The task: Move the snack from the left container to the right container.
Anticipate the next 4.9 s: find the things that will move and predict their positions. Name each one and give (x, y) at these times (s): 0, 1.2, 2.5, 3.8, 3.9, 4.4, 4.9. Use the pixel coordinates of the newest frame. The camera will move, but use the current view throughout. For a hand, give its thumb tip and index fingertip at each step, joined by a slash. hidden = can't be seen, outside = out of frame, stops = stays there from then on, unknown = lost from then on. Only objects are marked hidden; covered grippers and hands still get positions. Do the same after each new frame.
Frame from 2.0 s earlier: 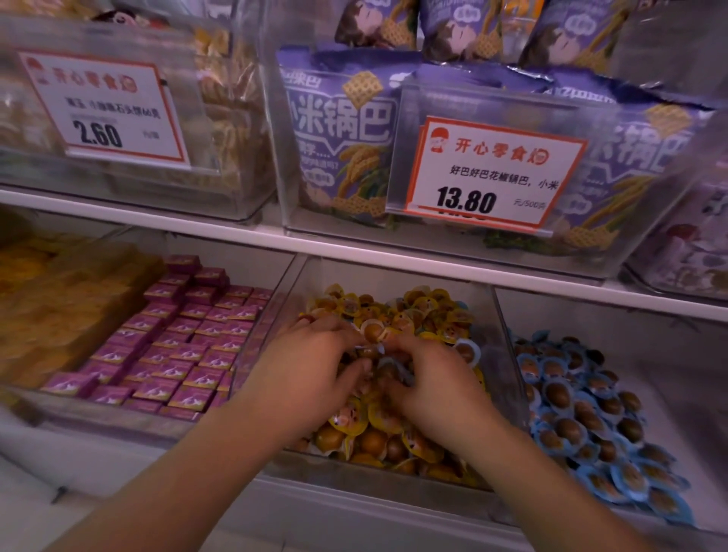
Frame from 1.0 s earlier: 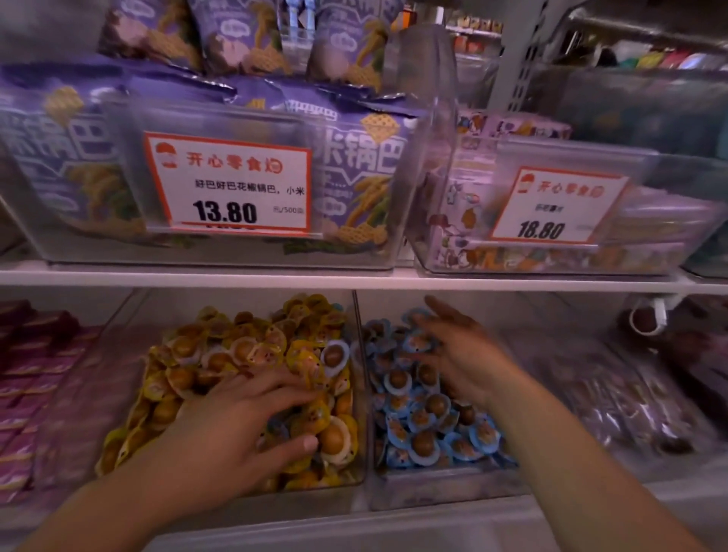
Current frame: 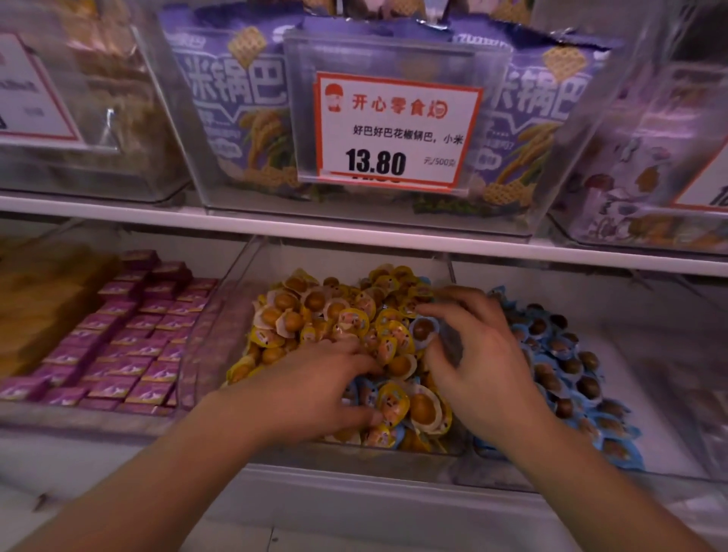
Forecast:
bunch of blue-wrapped egg snacks: (358, 393) (358, 316) hidden hidden hidden hidden hidden
bunch of blue-wrapped egg snacks: hidden hidden (356, 397) (345, 359) (342, 370) (340, 330) (400, 346)
left hand: (381, 416)/(385, 370) (345, 323)/(349, 318) (324, 343)/(339, 341) (345, 355)/(336, 350) (343, 362)/(334, 352) (327, 327)/(327, 334) (369, 342)/(373, 330)
right hand: (431, 338)/(419, 311) (357, 309)/(355, 280) (427, 340)/(419, 320) (390, 418)/(363, 404) (399, 413)/(369, 400) (357, 390)/(363, 376) (389, 298)/(363, 305)

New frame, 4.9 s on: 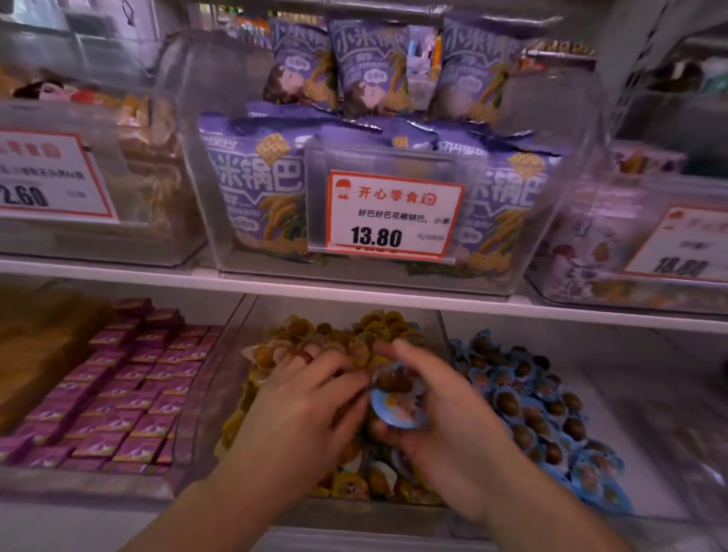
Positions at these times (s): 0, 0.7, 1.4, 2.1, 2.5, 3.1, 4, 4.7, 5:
bunch of blue-wrapped egg snacks: hidden hidden hidden hidden (313, 376) (372, 396) hidden hidden hidden
left hand: (368, 392)/(371, 380) (448, 456)/(442, 399) (379, 417)/(362, 396) (358, 418)/(346, 395) (319, 394)/(310, 382) (357, 383)/(364, 362) (412, 432)/(416, 405) (331, 359)/(337, 318) (436, 468)/(431, 394)
right hand: (387, 350)/(362, 356) (576, 364)/(556, 363) (412, 404)/(394, 363) (389, 401)/(387, 400) (379, 403)/(380, 376) (376, 343)/(341, 369) (551, 350)/(536, 360) (430, 379)/(418, 368) (465, 354)/(441, 348)

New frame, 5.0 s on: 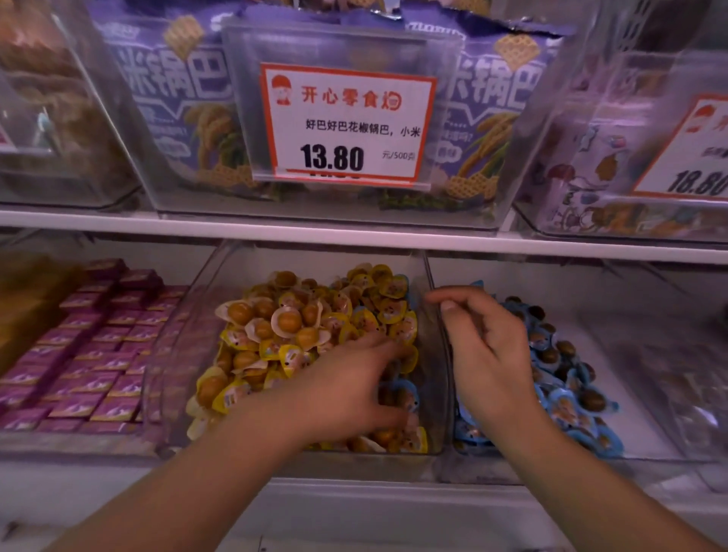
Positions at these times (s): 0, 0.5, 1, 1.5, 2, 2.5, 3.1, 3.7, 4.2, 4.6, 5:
bunch of blue-wrapped egg snacks: (400, 398) (385, 377) (375, 373) (359, 350) (471, 359) hidden hidden hidden hidden hidden hidden
bunch of blue-wrapped egg snacks: hidden hidden hidden hidden hidden hidden (351, 388) (351, 388) (338, 405) (348, 410) (357, 329)
left hand: (419, 418)/(416, 346) (408, 376)/(416, 339) (406, 384)/(397, 357) (398, 361)/(393, 354) (512, 382)/(498, 310) (390, 339)/(406, 334) (338, 381)/(348, 352) (351, 404)/(349, 367) (313, 362)/(336, 337) (299, 376)/(319, 374) (319, 327)/(326, 291)
right hand: (449, 302)/(423, 297) (462, 305)/(439, 304) (441, 308)/(420, 304) (438, 307)/(420, 305) (477, 297)/(419, 304) (565, 272)/(551, 271) (402, 349)/(381, 340) (394, 372)/(380, 353) (325, 430)/(304, 379) (319, 446)/(324, 421) (348, 303)/(339, 310)

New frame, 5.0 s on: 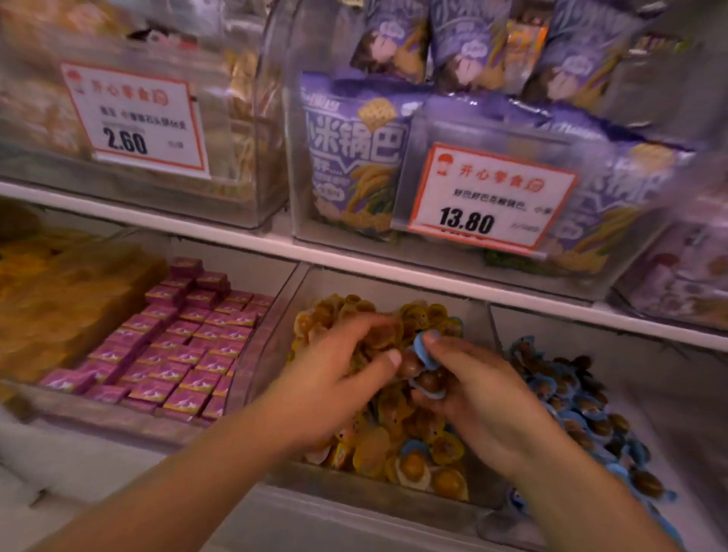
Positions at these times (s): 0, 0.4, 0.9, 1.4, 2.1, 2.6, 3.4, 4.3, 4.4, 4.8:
bunch of blue-wrapped egg snacks: (424, 364) (495, 372) hidden hidden hidden hidden hidden hidden hidden hidden
blue-wrapped egg snack: hidden hidden (426, 449) (423, 434) (497, 378) (551, 386) hidden hidden hidden hidden
left hand: (400, 358)/(402, 324) (501, 422)/(486, 322) (445, 487)/(446, 436) (429, 464)/(444, 425) (472, 369)/(471, 369) (456, 452)/(461, 388) (434, 337)/(432, 313) (447, 418)/(452, 382) (454, 437)/(461, 387) (412, 388)/(387, 382)
right hand: (423, 339)/(410, 343) (471, 362)/(454, 344) (564, 412)/(558, 397) (492, 391)/(494, 369) (501, 378)/(494, 348) (544, 379)/(533, 357) (480, 358)/(470, 349) (638, 372)/(622, 365) (587, 369)/(575, 356) (511, 371)/(488, 345)

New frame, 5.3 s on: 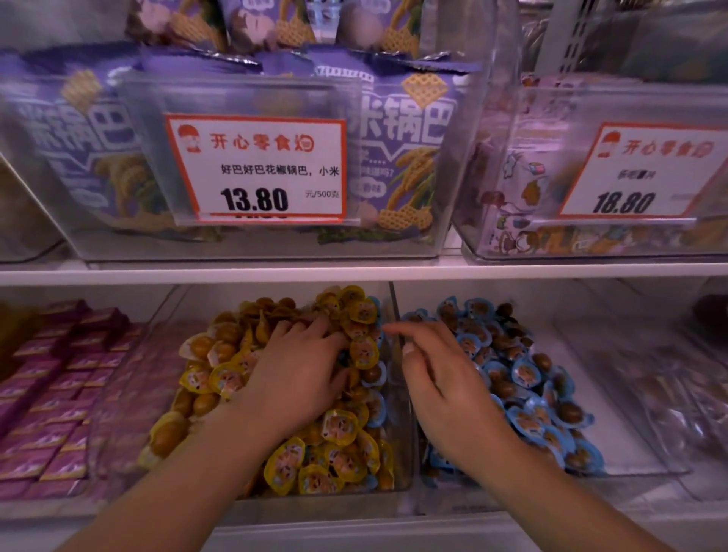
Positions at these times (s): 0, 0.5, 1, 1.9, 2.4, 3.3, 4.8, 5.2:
bunch of blue-wrapped egg snacks: (342, 359) (321, 358) (299, 358) (340, 304) (342, 329) (348, 410) hidden hidden
left hand: (348, 373)/(346, 347) (359, 347)/(352, 332) (310, 368)/(315, 354) (358, 310)/(345, 322) (383, 328)/(374, 294) (378, 452)/(369, 350) (322, 370)/(324, 345) (376, 441)/(372, 371)
right hand: (408, 343)/(383, 324) (408, 344)/(383, 325) (407, 344)/(383, 324) (406, 342)/(382, 324) (406, 341)/(380, 326) (346, 352)/(305, 355) (415, 380)/(403, 354) (414, 378)/(402, 350)

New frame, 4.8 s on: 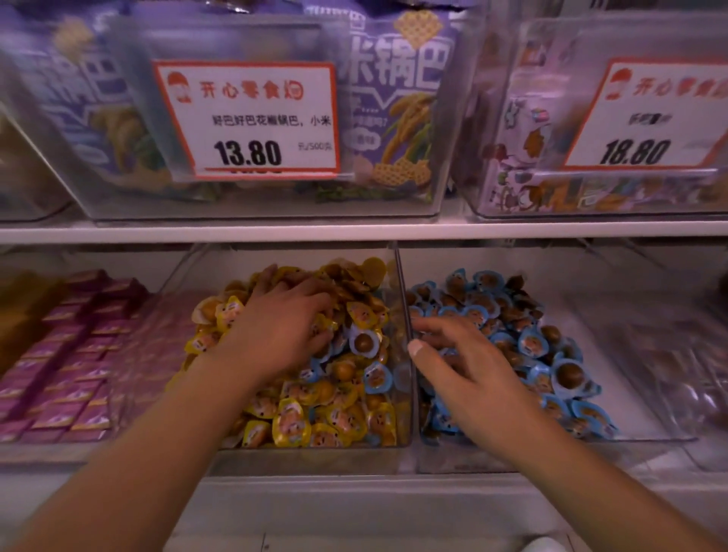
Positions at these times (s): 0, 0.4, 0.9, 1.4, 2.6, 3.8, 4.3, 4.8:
blue-wrapped egg snack: (364, 343) (359, 344) (353, 346) (227, 320) (162, 338) hidden hidden hidden
blue-wrapped egg snack: hidden hidden hidden hidden hidden (363, 367) (260, 343) (232, 326)
left hand: (328, 338)/(330, 314) (380, 405)/(378, 340) (370, 356)/(375, 337) (263, 316)/(262, 291) (225, 314)/(227, 303) (367, 382)/(370, 354) (265, 344)/(256, 332) (233, 318)/(238, 320)
right hand: (416, 343)/(406, 320) (415, 341)/(406, 317) (413, 338)/(404, 314) (331, 348)/(330, 347) (324, 344)/(314, 331) (483, 276)/(473, 296) (317, 327)/(312, 313) (333, 314)/(320, 305)

